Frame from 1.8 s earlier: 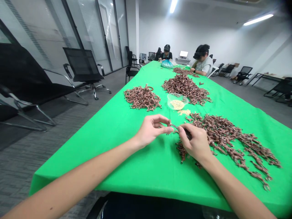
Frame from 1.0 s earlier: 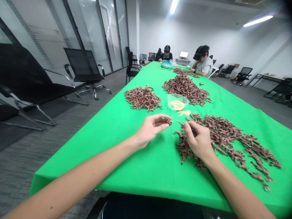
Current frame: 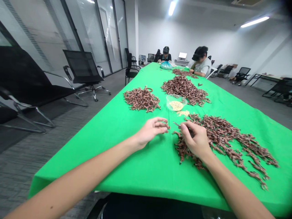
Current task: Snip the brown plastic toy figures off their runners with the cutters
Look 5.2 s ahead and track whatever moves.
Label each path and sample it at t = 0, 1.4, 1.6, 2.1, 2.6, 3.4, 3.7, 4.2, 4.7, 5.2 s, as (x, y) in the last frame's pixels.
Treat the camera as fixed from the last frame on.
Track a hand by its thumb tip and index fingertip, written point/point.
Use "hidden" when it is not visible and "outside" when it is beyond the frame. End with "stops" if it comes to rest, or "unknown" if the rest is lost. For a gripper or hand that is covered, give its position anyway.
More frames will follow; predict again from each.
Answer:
metal cutters with black handles: (181, 127) (179, 129) (179, 128) (180, 128) (180, 128) (179, 129) (179, 128) (191, 119) (192, 118) (189, 120)
brown plastic toy figure: (165, 126) (139, 91) (139, 91) (139, 91) (141, 90) hidden hidden hidden hidden hidden
brown plastic toy figure: hidden hidden hidden hidden hidden hidden hidden (178, 132) (163, 127) (158, 131)
left hand: (170, 130)/(169, 122) (142, 94)/(138, 90) (143, 95)/(139, 91) (142, 95)/(138, 92) (144, 94)/(140, 90) (140, 91)/(139, 89) (138, 90)/(137, 90) (179, 134)/(179, 128) (166, 127)/(166, 126) (161, 125)/(162, 120)
right hand: (181, 127)/(179, 131) (179, 129)/(178, 131) (179, 129)/(178, 131) (179, 129)/(178, 130) (179, 129)/(178, 130) (179, 129)/(178, 131) (180, 128)/(178, 130) (192, 118)/(190, 127) (194, 118)/(189, 126) (192, 119)/(187, 126)

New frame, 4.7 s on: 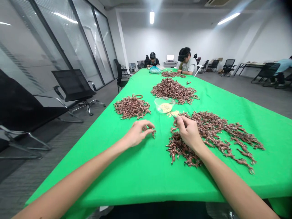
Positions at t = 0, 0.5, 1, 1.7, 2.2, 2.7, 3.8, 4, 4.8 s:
metal cutters with black handles: (177, 119) (174, 121) (173, 122) (172, 122) (167, 126) (159, 126) (164, 126) (161, 129) (158, 132)
brown plastic toy figure: (153, 132) (148, 136) (149, 138) (149, 136) (144, 129) (141, 130) (144, 131) (145, 132) (145, 134)
left hand: (155, 131)/(155, 130) (149, 130)/(150, 126) (151, 141)/(151, 139) (150, 142)/(151, 138) (149, 132)/(151, 128) (147, 131)/(147, 128) (149, 135)/(150, 130) (148, 133)/(149, 128) (150, 138)/(150, 131)
right hand: (177, 118)/(176, 126) (175, 120)/(174, 127) (173, 122)/(174, 129) (172, 122)/(173, 129) (166, 127)/(166, 130) (158, 127)/(159, 126) (163, 126)/(165, 130) (160, 131)/(162, 129) (157, 133)/(158, 133)

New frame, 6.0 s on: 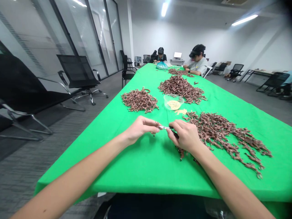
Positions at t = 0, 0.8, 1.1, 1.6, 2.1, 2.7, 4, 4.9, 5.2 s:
metal cutters with black handles: (168, 128) (171, 124) (171, 125) (170, 126) (169, 127) (169, 128) (174, 123) (202, 109) (206, 107)
brown plastic toy figure: (156, 128) (154, 122) (156, 123) (160, 123) (161, 124) (161, 125) (145, 106) hidden hidden
left hand: (161, 131)/(163, 127) (159, 123)/(161, 118) (160, 126)/(161, 125) (162, 127)/(168, 125) (163, 128)/(168, 127) (163, 129)/(168, 128) (150, 106)/(147, 104) (174, 120)/(172, 118) (184, 128)/(185, 126)
right hand: (168, 129)/(170, 129) (172, 124)/(172, 127) (171, 125)/(171, 128) (170, 126)/(171, 127) (169, 127)/(170, 127) (168, 128)/(170, 130) (174, 122)/(177, 129) (206, 107)/(196, 115) (212, 105)/(199, 112)

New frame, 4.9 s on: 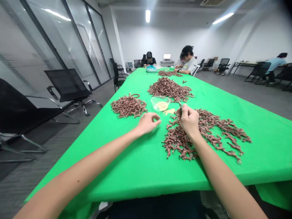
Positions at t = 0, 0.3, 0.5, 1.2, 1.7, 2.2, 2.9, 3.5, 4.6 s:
metal cutters with black handles: (182, 108) (185, 106) (185, 107) (173, 113) (161, 123) (156, 128) (155, 128) (154, 129) (153, 131)
brown plastic toy figure: hidden (170, 123) (169, 124) (145, 136) (142, 130) (141, 127) stops
left hand: (161, 121)/(160, 119) (171, 127)/(172, 125) (169, 128)/(168, 126) (149, 137)/(147, 134) (146, 135)/(141, 130) (142, 131)/(144, 126) (142, 128)/(145, 126) (143, 129)/(148, 126) (143, 131)/(147, 126)
right hand: (184, 105)/(178, 114) (190, 103)/(181, 111) (189, 103)/(181, 112) (175, 109)/(173, 119) (162, 121)/(167, 129) (156, 127)/(159, 133) (154, 130)/(155, 128) (152, 132)/(156, 130) (152, 130)/(155, 138)

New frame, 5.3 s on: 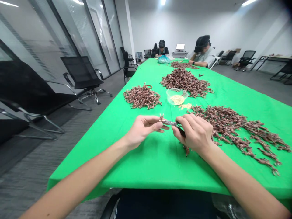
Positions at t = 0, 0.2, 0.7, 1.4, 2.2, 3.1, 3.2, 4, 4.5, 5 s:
right hand: (172, 128)/(177, 122) (172, 128)/(176, 122) (172, 129)/(175, 122) (172, 127)/(175, 127) (171, 129)/(176, 123) (174, 124)/(175, 131) (175, 125)/(175, 127) (172, 131)/(177, 124) (171, 131)/(175, 128) (171, 127)/(173, 132)

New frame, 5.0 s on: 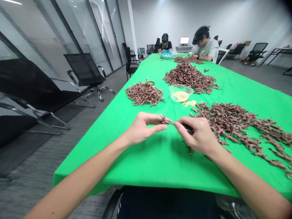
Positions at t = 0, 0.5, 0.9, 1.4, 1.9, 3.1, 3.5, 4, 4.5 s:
right hand: (175, 125)/(177, 130) (176, 125)/(176, 127) (175, 126)/(177, 129) (176, 124)/(180, 134) (176, 128)/(180, 123) (175, 129)/(179, 129) (175, 126)/(177, 132) (175, 127)/(177, 124) (175, 128)/(179, 126)

